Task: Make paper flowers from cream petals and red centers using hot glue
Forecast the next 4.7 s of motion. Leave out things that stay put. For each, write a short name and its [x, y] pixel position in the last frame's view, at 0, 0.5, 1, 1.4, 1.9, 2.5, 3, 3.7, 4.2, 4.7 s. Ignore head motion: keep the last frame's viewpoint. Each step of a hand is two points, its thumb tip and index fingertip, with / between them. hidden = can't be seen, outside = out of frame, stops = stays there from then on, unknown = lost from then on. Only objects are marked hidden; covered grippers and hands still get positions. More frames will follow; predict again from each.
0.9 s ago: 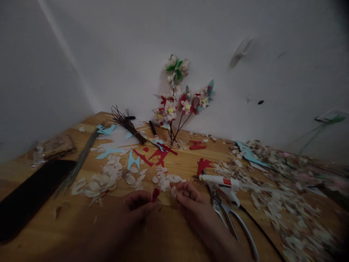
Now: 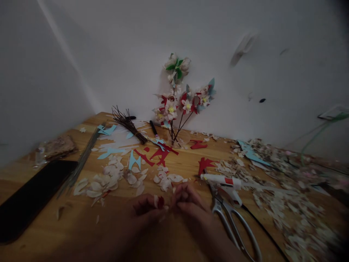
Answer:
small red and cream paper flower: [159, 202] [159, 196] [158, 197] [159, 196] [157, 193] [159, 199] [156, 196] [154, 196] [133, 175] [142, 185]
left hand: [166, 210]/[161, 212] [163, 203]/[159, 204] [161, 202]/[155, 206] [159, 202]/[156, 205] [159, 198]/[153, 205] [162, 208]/[154, 212] [162, 203]/[157, 202] [159, 203]/[152, 205] [141, 179]/[136, 187] [145, 191]/[140, 200]
right hand: [175, 204]/[176, 198] [172, 198]/[177, 192] [165, 205]/[171, 194] [163, 205]/[172, 195] [168, 213]/[163, 207] [168, 203]/[174, 212] [176, 203]/[177, 214] [165, 218]/[164, 227] [182, 195]/[178, 191] [173, 190]/[169, 188]

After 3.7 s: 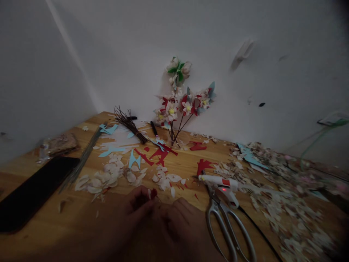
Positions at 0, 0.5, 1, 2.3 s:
small red and cream paper flower: [153, 194] [133, 173] [141, 183] [152, 199]
left hand: [156, 200]/[150, 202] [141, 177]/[135, 185] [144, 189]/[139, 197] [154, 207]/[149, 213]
right hand: [162, 215]/[161, 224] [179, 195]/[176, 190] [171, 189]/[167, 187] [159, 205]/[153, 205]

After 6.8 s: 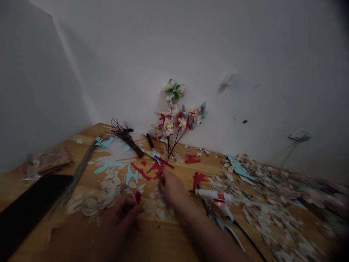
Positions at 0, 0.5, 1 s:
cream petal: hidden [154, 213] [144, 216]
right hand: [160, 184]/[158, 177] [157, 206]/[160, 199] [149, 216]/[158, 212]

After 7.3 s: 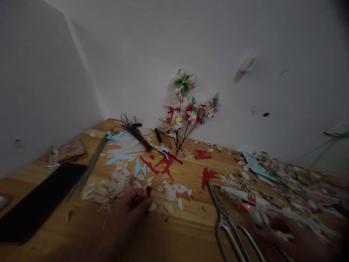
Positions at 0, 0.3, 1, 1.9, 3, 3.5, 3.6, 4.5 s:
small red and cream paper flower: [148, 191] [154, 200] [159, 223] [172, 206] [159, 212] [161, 209] [165, 205] [163, 206]
cream petal: [153, 207] [156, 217] hidden [154, 214] [155, 214] [155, 212] [159, 206] [157, 205]
left hand: [152, 196]/[147, 204] [156, 205]/[151, 211] unknown

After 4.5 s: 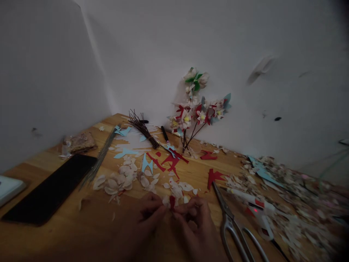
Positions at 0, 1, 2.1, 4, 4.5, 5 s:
small red and cream paper flower: [172, 202] [172, 202] [171, 204] [179, 196] [178, 197] [188, 192]
left hand: [166, 205]/[165, 224] [165, 205]/[167, 219] [170, 210]/[174, 215] unknown
right hand: [178, 211]/[185, 208] [178, 211]/[182, 211] [178, 214]/[181, 216] [186, 207]/[188, 210] [187, 207]/[187, 212] [191, 199]/[194, 203]

